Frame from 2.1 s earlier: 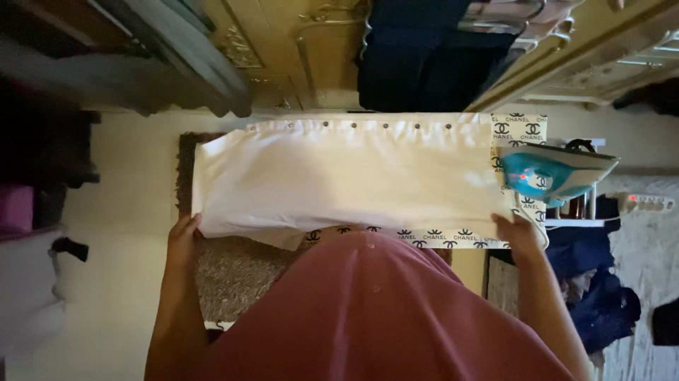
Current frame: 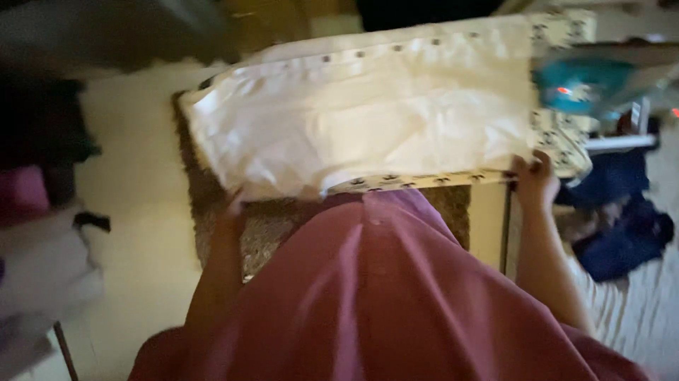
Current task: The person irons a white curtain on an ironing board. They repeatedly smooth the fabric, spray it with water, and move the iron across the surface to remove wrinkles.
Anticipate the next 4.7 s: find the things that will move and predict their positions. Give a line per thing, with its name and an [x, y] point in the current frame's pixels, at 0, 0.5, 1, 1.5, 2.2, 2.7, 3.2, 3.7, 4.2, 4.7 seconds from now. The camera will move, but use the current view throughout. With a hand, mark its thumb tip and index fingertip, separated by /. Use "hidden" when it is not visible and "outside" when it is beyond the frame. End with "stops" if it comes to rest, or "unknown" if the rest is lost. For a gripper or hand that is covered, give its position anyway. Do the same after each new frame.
white buttoned fabric: [366, 114] [363, 121] [356, 117] [360, 113] [367, 117] [367, 123] [361, 129] [372, 129] [371, 147] [366, 133]
brown spray bottle: [624, 118] [624, 118] [624, 118] [624, 118] [624, 118] [624, 118] [624, 118] [629, 99] [642, 74] [613, 198]
left hand: [241, 200]/[246, 184] [240, 193]/[246, 194] [321, 141]/[321, 114] [281, 128]/[263, 108] [330, 152]/[321, 122] [234, 163]/[217, 142] [218, 168]/[208, 170] [281, 219]/[279, 224] [268, 272]/[272, 273] [291, 254]/[289, 255]
right hand: [516, 157]/[528, 157] [522, 158]/[523, 166] [333, 151]/[325, 125] [427, 102]/[442, 73] [367, 157]/[368, 120] [484, 172]/[508, 149] [501, 200]/[505, 178] [610, 102]/[642, 74] [609, 87]/[657, 56] [576, 197]/[583, 186]

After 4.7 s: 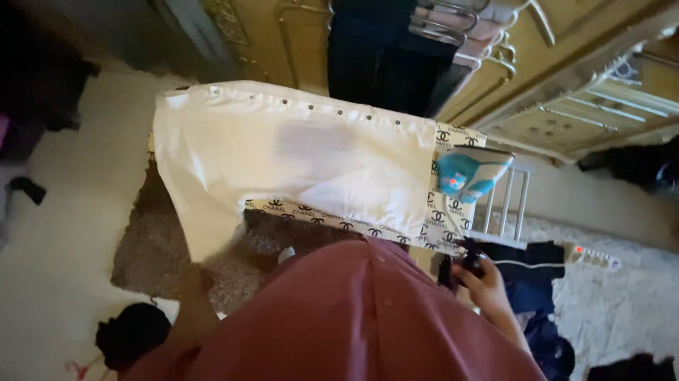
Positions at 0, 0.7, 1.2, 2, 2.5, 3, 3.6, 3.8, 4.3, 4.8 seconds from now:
brown spray bottle: [469, 270] [349, 267] [294, 241] [279, 236] [311, 264] [308, 229] [400, 265] [411, 288] [515, 212] [498, 191]
left hand: [200, 263]/[198, 265] [155, 304]/[158, 309] [162, 313]/[166, 304] [170, 336]/[168, 315] [168, 314]/[173, 300] [167, 309]/[168, 295] [195, 236]/[198, 229] [232, 207]/[239, 207] [248, 193]/[252, 200] [250, 199]/[249, 208]
right hand: [449, 267]/[458, 260] [352, 249]/[354, 244] [291, 223]/[299, 216] [276, 218]/[284, 212] [303, 250]/[309, 241] [309, 209]/[314, 200] [404, 245]/[414, 240] [414, 265]/[419, 260] [508, 203]/[525, 192] [493, 184]/[510, 174]

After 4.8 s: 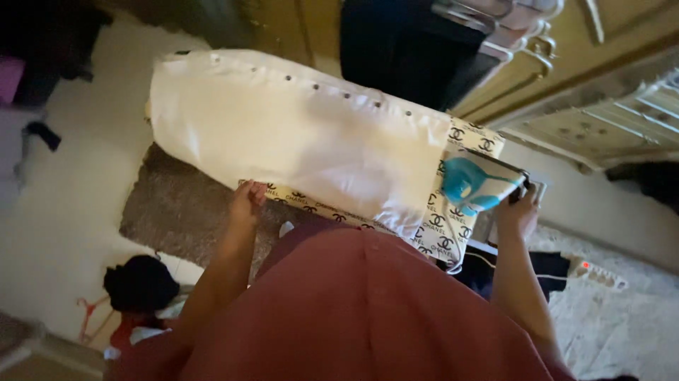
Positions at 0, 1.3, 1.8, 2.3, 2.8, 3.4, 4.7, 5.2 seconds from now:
white buttoned fabric: [297, 138] [282, 130] [268, 126] [257, 119] [259, 119] [258, 120] [265, 121] [266, 117]
teal and white iron: [477, 182] [455, 155] [225, 136] [212, 140] [206, 136] [227, 121] [249, 167] [217, 138]
brown spray bottle: [515, 201] hidden [489, 206] stops
left hand: [254, 176]/[253, 185] [175, 123]/[169, 119] [176, 125]/[177, 126] [172, 116]/[177, 117] stops
right hand: [511, 191]/[532, 183] [459, 159]/[473, 149] [223, 140]/[239, 125] [215, 146]/[227, 130] [211, 147]/[220, 129] [229, 121]/[247, 107] [252, 175]/[267, 159] [216, 148]/[227, 132]

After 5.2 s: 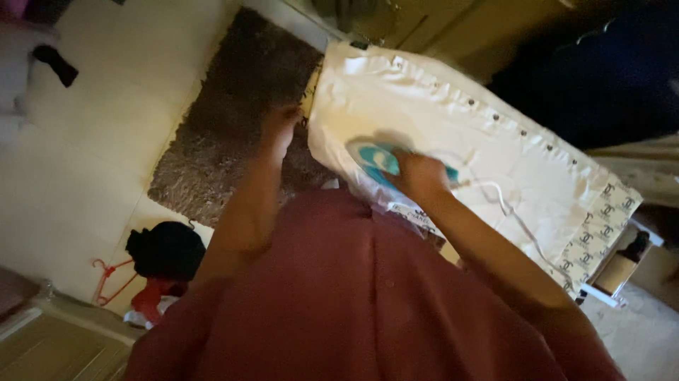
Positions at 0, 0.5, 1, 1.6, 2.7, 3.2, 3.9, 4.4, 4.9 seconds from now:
white buttoned fabric: [446, 150] [444, 157] [443, 160] [448, 166] [449, 155] [447, 151] [439, 146] [444, 149] [437, 150]
teal and white iron: [398, 167] [369, 103] [396, 109] [424, 129] [386, 157] [434, 187] [495, 209] [505, 226] [477, 204]
left hand: [301, 112]/[301, 111] [302, 113]/[301, 113] [304, 115]/[300, 113] [300, 113]/[297, 111] [299, 116]/[295, 113] [304, 111]/[296, 104] [300, 108]/[298, 105] [306, 105]/[293, 118] [306, 141]/[295, 146]
right hand: [385, 174]/[393, 155] [357, 105]/[374, 90] [383, 111]/[403, 93] [414, 127]/[433, 117] [373, 161]/[385, 146] [429, 191]/[438, 173] [487, 216]/[499, 198] [500, 231]/[509, 213] [468, 214]/[475, 198]

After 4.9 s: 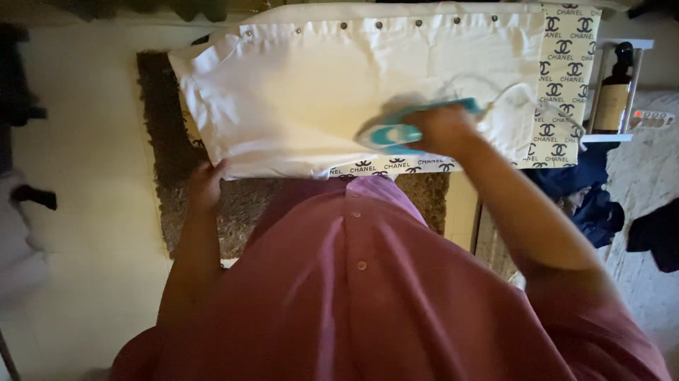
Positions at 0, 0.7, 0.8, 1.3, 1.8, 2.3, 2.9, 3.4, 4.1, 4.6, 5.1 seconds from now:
teal and white iron: [414, 129] [419, 138] [460, 136] [448, 144] [437, 140] [482, 118] [508, 135] [520, 131] [494, 72] [501, 75] [509, 84]
left hand: [228, 160]/[225, 169] [234, 159]/[229, 167] [228, 159]/[223, 166] [323, 173]/[321, 169] [324, 174]/[320, 171] [316, 173]/[315, 170] [313, 173]/[313, 173] [324, 174]/[320, 177] [318, 176]/[317, 174] stops
right hand: [409, 144]/[409, 124] [413, 155]/[412, 137] [455, 150]/[453, 129] [442, 155]/[439, 132] [432, 152]/[432, 132] [472, 125]/[477, 105] [506, 140]/[506, 119] [517, 130]/[524, 109] [490, 73]/[506, 58] [493, 70]/[517, 58] [506, 75]/[512, 46]

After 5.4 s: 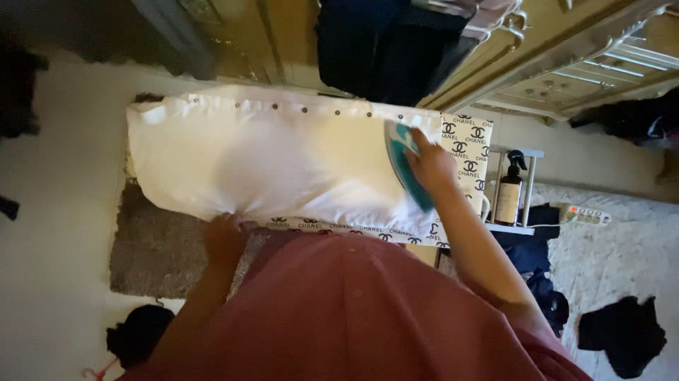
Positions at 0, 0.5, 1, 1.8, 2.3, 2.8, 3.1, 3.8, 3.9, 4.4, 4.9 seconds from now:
white buttoned fabric: [281, 161] [282, 163] [282, 161] [282, 161] [282, 160] [286, 159] [287, 159] [284, 162] [280, 162] [290, 159] [301, 152]
teal and white iron: [408, 161] [399, 149] [423, 157] [433, 163] [445, 157] [428, 172] [427, 166] [517, 171] [516, 194] [523, 299] [522, 333]
left hand: [245, 222]/[239, 224] [249, 225]/[241, 224] [250, 221]/[242, 223] [242, 224]/[238, 229] [245, 224]/[240, 224] [245, 224]/[241, 226] [244, 225]/[240, 225] [244, 217]/[236, 220] [249, 209]/[245, 217] [394, 130]/[393, 129] [398, 129]/[396, 125]
right hand: [410, 151]/[415, 132] [399, 138]/[402, 117] [425, 146]/[432, 127] [436, 152]/[446, 135] [446, 144]/[456, 129] [428, 158]/[440, 149] [422, 165]/[439, 150] [514, 162]/[539, 161] [514, 183]/[539, 184] [526, 288]/[541, 300] [528, 325]/[535, 333]

